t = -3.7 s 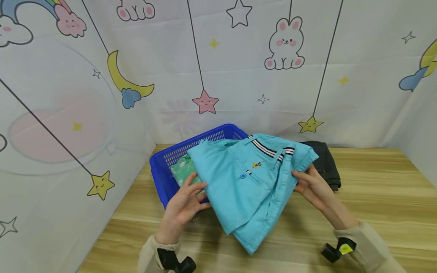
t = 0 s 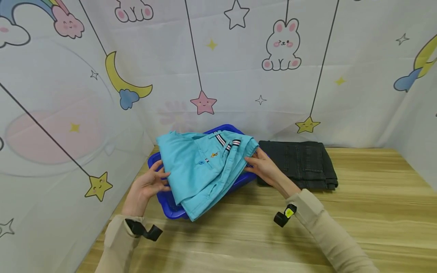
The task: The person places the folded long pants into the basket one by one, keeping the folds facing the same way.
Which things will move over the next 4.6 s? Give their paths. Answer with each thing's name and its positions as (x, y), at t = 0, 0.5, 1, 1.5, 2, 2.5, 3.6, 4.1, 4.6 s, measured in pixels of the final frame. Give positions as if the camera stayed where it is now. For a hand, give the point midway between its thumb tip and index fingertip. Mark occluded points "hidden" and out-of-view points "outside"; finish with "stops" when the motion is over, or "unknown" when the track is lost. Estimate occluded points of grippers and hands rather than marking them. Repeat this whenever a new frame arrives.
left hand: (167, 165) (167, 164) (166, 165) (166, 169) (162, 169) (157, 166) (192, 188) (196, 194) (190, 199)
right hand: (241, 149) (241, 148) (241, 151) (242, 154) (247, 159) (257, 148) (233, 162) (232, 168) (231, 170)

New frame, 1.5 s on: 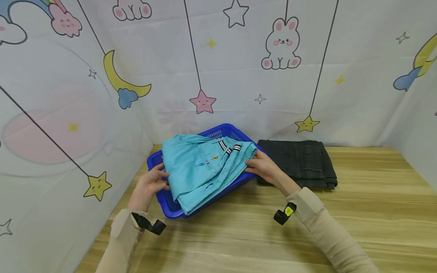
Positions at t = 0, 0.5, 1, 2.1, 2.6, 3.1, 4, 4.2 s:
left hand: (165, 169) (161, 168) (156, 166) (192, 188) (195, 194) (189, 198) (193, 196) (195, 195)
right hand: (241, 154) (246, 158) (256, 148) (233, 162) (231, 168) (231, 169) stops

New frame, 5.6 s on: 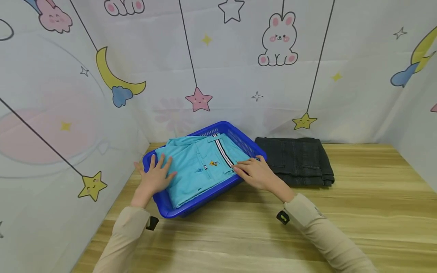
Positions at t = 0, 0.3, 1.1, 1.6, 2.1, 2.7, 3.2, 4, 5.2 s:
left hand: (171, 164) (168, 161) (169, 163) (169, 164) (174, 166) (186, 173) (203, 184) (216, 188) unknown

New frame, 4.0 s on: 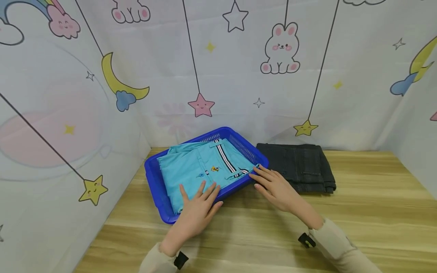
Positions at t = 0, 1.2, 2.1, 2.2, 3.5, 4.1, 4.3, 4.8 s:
right hand: (248, 180) (256, 185) (267, 189) (268, 189) (282, 187) (288, 184) (291, 183) (300, 180)

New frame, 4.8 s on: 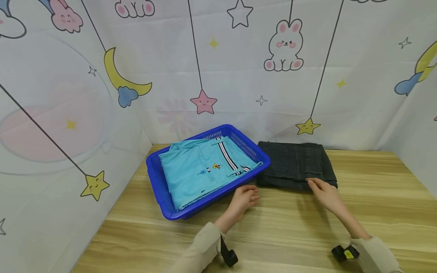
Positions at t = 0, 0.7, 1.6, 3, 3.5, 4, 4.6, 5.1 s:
folded black jeans: (296, 165) (296, 165) (296, 165) (296, 167) (296, 167) (297, 168) (303, 174) (305, 179)
left hand: (251, 188) (249, 188) (247, 185) (253, 182) (254, 182) (256, 183) (260, 189) (260, 194)
right hand: (302, 179) (313, 176) (324, 174) unknown

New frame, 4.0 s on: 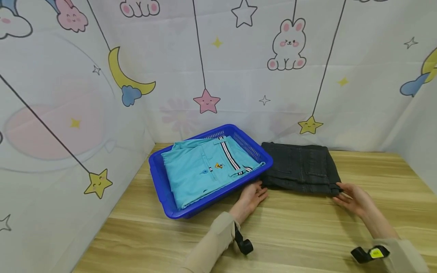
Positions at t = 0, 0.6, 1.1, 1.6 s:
folded black jeans: (300, 168) (306, 175) (308, 179) (310, 183)
left hand: (258, 183) (263, 189) (262, 194) (264, 200)

